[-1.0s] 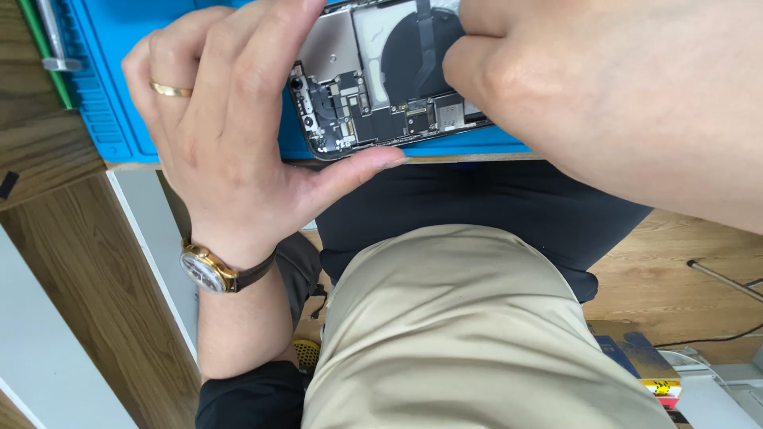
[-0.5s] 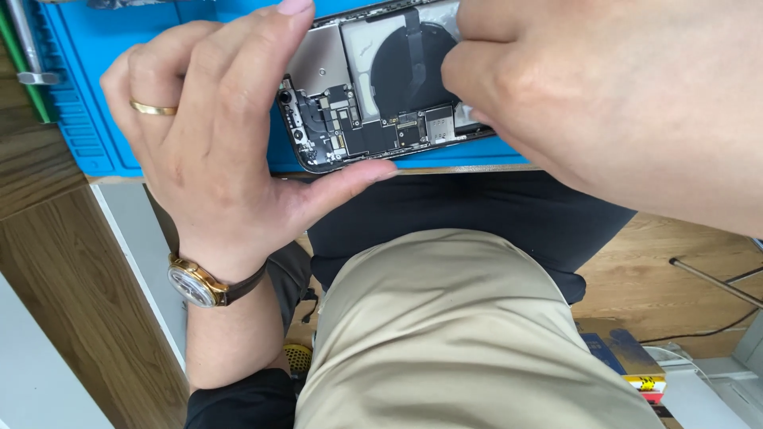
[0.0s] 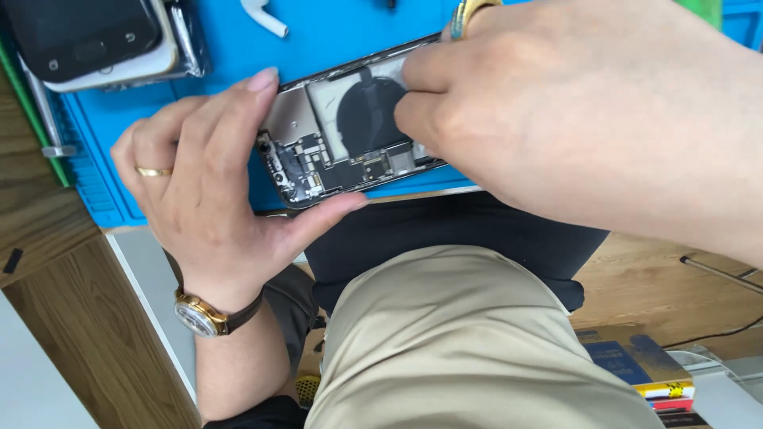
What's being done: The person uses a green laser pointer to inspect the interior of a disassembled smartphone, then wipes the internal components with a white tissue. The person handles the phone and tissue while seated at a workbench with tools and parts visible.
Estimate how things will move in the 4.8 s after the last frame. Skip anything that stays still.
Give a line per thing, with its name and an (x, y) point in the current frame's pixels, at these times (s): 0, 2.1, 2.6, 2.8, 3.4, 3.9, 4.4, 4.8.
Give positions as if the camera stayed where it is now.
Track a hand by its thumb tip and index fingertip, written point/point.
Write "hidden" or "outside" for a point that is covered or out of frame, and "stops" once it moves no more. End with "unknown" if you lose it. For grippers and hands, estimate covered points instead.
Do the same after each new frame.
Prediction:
disassembled smartphone: (355, 125) (250, 146) (294, 147) (328, 134) (318, 137) (329, 143) (330, 141) (292, 146)
white tissue: hidden hidden (426, 138) (429, 135) (425, 144) (436, 151) (435, 146) (447, 136)
left hand: (375, 205)/(264, 79) (287, 202)/(263, 132) (353, 221)/(250, 104) (412, 188)/(227, 110) (396, 187)/(210, 93) (401, 195)/(237, 91) (411, 197)/(226, 95) (325, 219)/(208, 87)
right hand: (475, 109)/(479, 128) (371, 168)/(369, 181) (432, 131)/(438, 130) (432, 119)/(438, 117) (426, 118)/(430, 117) (434, 134)/(443, 130) (440, 132)/(449, 132) (447, 120)/(452, 117)

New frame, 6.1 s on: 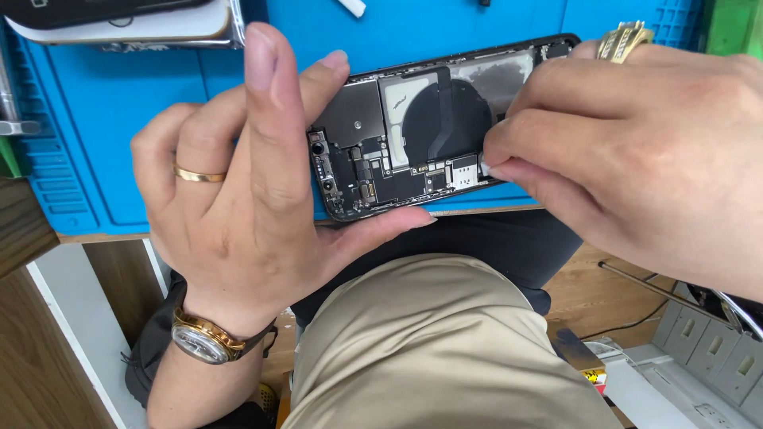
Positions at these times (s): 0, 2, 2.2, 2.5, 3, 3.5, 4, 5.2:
disassembled smartphone: (439, 129) (452, 156) (450, 164) (454, 122) (481, 148) stops
white tissue: (485, 166) (502, 166) (489, 180) (499, 165) outside outside outside (670, 174)
left hand: (438, 220)/(268, 66) (434, 212)/(333, 117) (434, 214)/(335, 128) (454, 212)/(303, 41) unknown
right hand: (501, 148)/(500, 149) (527, 197)/(515, 166) (516, 210)/(504, 176) (514, 166)/(505, 157) outside outside (761, 206)/outside (683, 158)/(691, 155)

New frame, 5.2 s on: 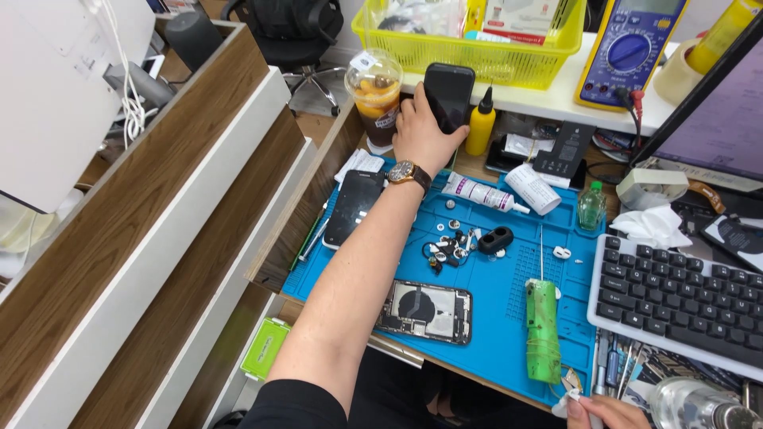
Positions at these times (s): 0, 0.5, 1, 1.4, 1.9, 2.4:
white tissue: (569, 406) (569, 404) (570, 401) (577, 387) hidden hidden
left hand: (466, 128)/(420, 82) (465, 123)/(422, 85) (471, 125)/(428, 84) (464, 124)/(426, 82) (335, 283)/(321, 250) (104, 287)/(98, 277)

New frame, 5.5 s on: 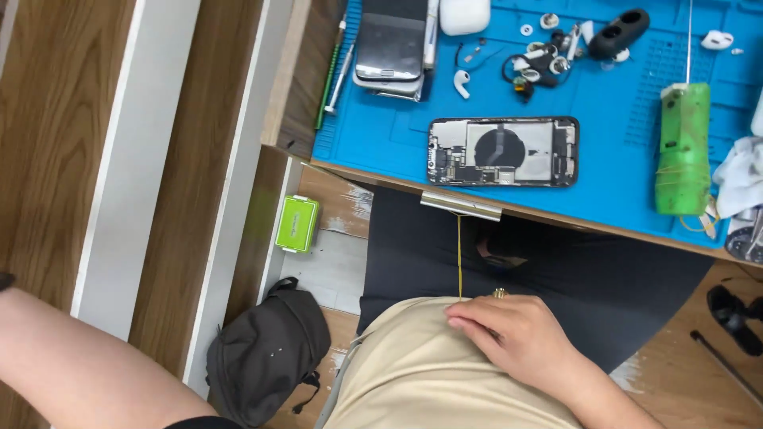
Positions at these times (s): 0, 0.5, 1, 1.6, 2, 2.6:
yellow rubber band: (459, 256) (476, 235) (489, 238) (468, 220) (453, 206) hidden
right hand: (453, 324)/(450, 316) (490, 289)/(478, 273) (499, 293)/(482, 278) (515, 284)/(503, 260) (634, 272)/(666, 249) (632, 252)/(680, 223)

